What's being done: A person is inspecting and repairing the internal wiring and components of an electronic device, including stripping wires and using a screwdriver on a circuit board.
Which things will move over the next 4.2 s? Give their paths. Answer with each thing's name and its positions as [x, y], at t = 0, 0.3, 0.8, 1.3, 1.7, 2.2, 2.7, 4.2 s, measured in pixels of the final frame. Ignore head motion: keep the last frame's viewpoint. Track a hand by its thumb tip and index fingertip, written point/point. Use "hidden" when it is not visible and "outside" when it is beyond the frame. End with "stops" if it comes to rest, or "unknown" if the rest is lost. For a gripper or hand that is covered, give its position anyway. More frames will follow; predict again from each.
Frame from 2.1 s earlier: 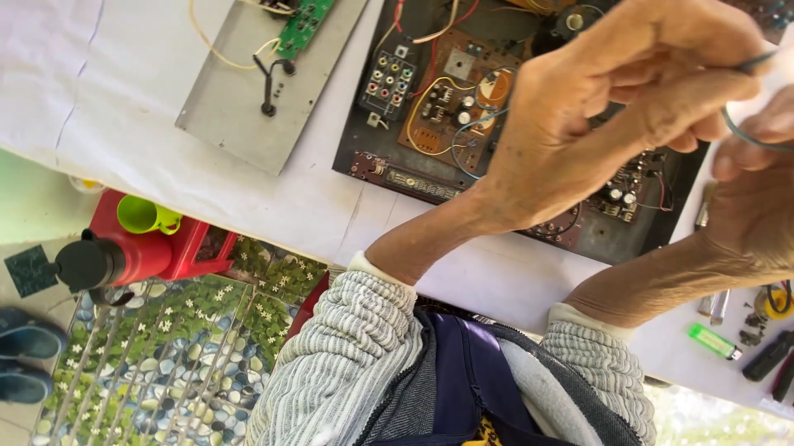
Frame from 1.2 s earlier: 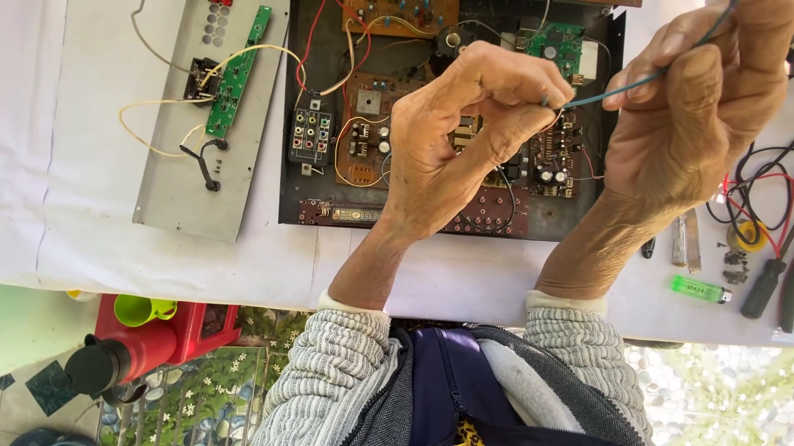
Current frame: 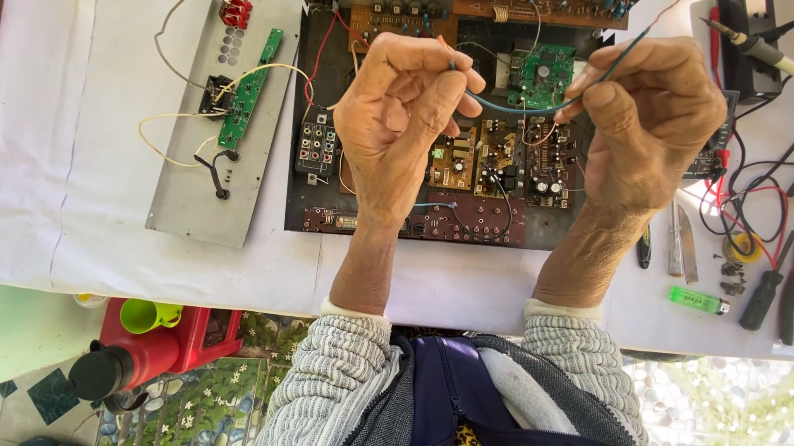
blue wire with stripped ends: [546, 111] [526, 109] [537, 104] [519, 128] [514, 115] [488, 114] [456, 124] [351, 71]
left hand: [457, 78]/[455, 73] [422, 79]/[414, 72] [421, 78]/[412, 69] [411, 70]/[414, 52] [403, 65]/[399, 53] [411, 59]/[396, 73] [341, 69]/[335, 51] [262, 80]/[267, 57]
right hand: [596, 83]/[604, 63] [585, 91]/[615, 66] [626, 79]/[635, 68] [611, 65]/[631, 41] [549, 100]/[549, 60] [529, 109]/[499, 106] [510, 121]/[489, 118] [596, 77]/[600, 73]

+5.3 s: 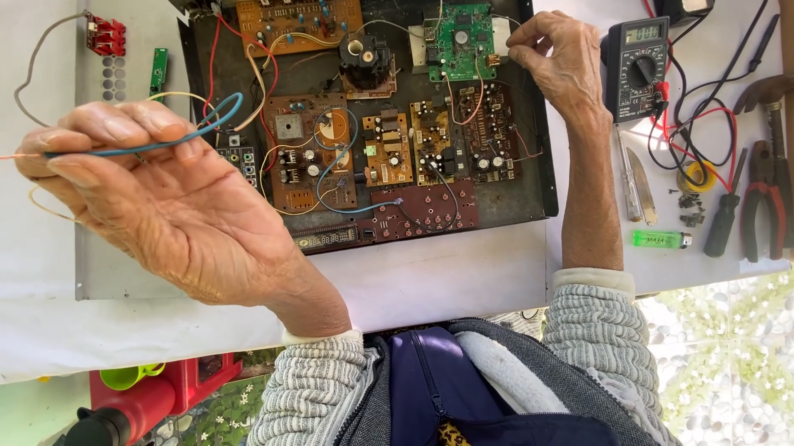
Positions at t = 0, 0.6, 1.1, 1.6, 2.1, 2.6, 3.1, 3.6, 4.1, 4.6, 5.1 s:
blue wire with stripped ends: [213, 126] [204, 131] [198, 133] [213, 133] [215, 137] [363, 124] [421, 180] [393, 166] [378, 160] [371, 122] [392, 138]
left hand: [78, 164]/[82, 146] [78, 157]/[99, 150] [73, 153]/[96, 146] [87, 148]/[111, 146] [96, 152]/[111, 149] [298, 151]/[324, 137] [385, 163]/[386, 153] [340, 131]/[326, 136] [269, 106]/[241, 91] [235, 125]/[203, 105] [198, 162]/[219, 175]
right hand: [512, 49]/[513, 47] [490, 81]/[497, 53] [495, 73]/[498, 47] [493, 76]/[495, 49] [504, 60]/[502, 47] [501, 56]/[504, 40] [434, 158]/[417, 149] [438, 157]/[419, 150] [438, 145]/[431, 143] [445, 134]/[439, 130] [444, 117]/[444, 111]

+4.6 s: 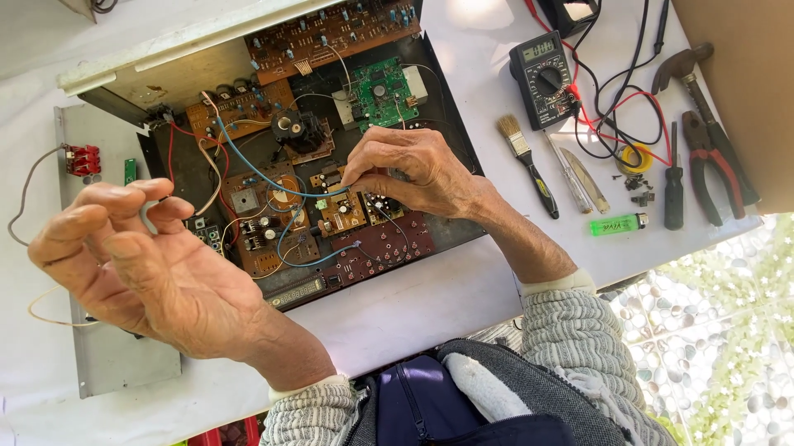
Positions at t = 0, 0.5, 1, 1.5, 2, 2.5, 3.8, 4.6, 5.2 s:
blue wire with stripped ends: [283, 190] [309, 197] [338, 115] hidden hidden hidden hidden hidden hidden
thin red and grey wires: [465, 176] [465, 176] [465, 176] [465, 176] [465, 176] [465, 176] [465, 176] [458, 165] [459, 147]
left hand: [116, 233]/[102, 221] [94, 267]/[134, 268] [141, 246]/[67, 262] [85, 263]/[41, 265] [88, 245]/[48, 257] [78, 277]/[28, 265] [492, 290]/[478, 285] [488, 275]/[475, 274] [485, 272]/[474, 273]
right hand: [352, 184]/[346, 182] [351, 170]/[349, 165] [393, 90]/[393, 90] unknown

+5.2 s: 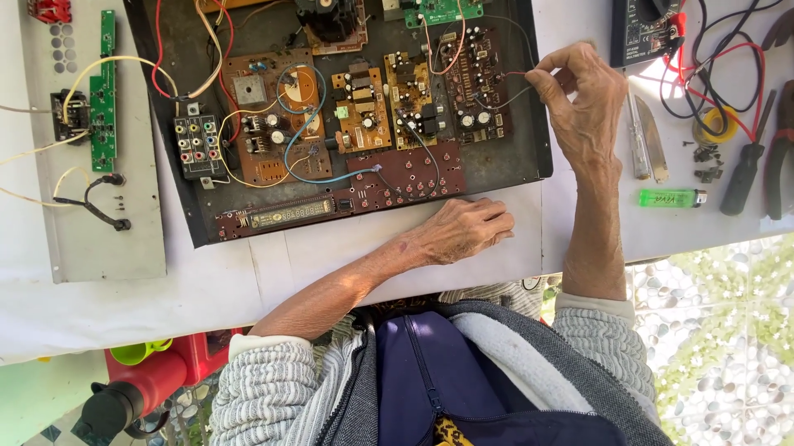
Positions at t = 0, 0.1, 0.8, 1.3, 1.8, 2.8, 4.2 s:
thin red and grey wires: [524, 78] [525, 78] [537, 86] [536, 83] [525, 79] [528, 100] [534, 89]
right hand: [530, 65]/[544, 75] [532, 64]/[543, 71] [555, 67]/[561, 36] [546, 92]/[548, 44] [537, 61]/[537, 47] [539, 80]/[551, 20] [554, 65]/[550, 38]

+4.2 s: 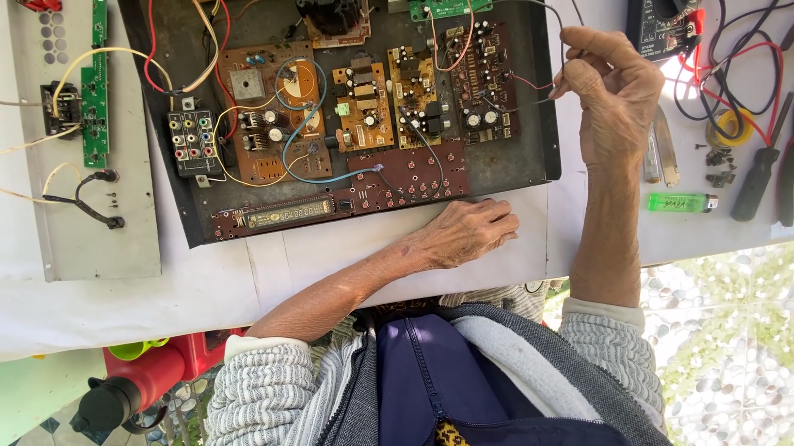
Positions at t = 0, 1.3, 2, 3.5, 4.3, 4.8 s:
thin red and grey wires: [546, 89] [546, 93] [547, 97] [535, 108] stops
right hand: [568, 65]/[565, 36] [572, 65]/[562, 33] [565, 54]/[561, 33] [580, 46]/[558, 36] [569, 62]/[551, 39] [572, 35]/[567, 20]

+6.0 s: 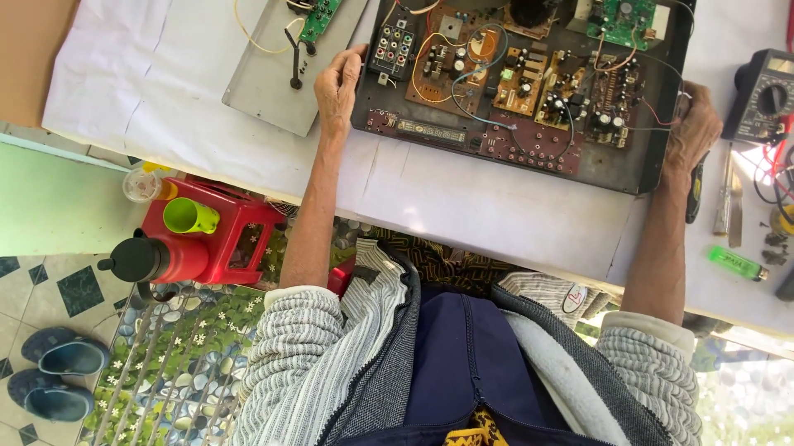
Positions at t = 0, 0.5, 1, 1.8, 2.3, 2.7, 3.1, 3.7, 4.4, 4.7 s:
right hand: [684, 88]/[684, 87] [677, 89]/[676, 92] [686, 88]/[680, 92] [676, 86]/[676, 87] [673, 82]/[672, 85] [666, 84]/[667, 88] [659, 96]/[665, 86] [664, 93]/[668, 87] [665, 84]/[674, 89] [671, 87]/[675, 90]

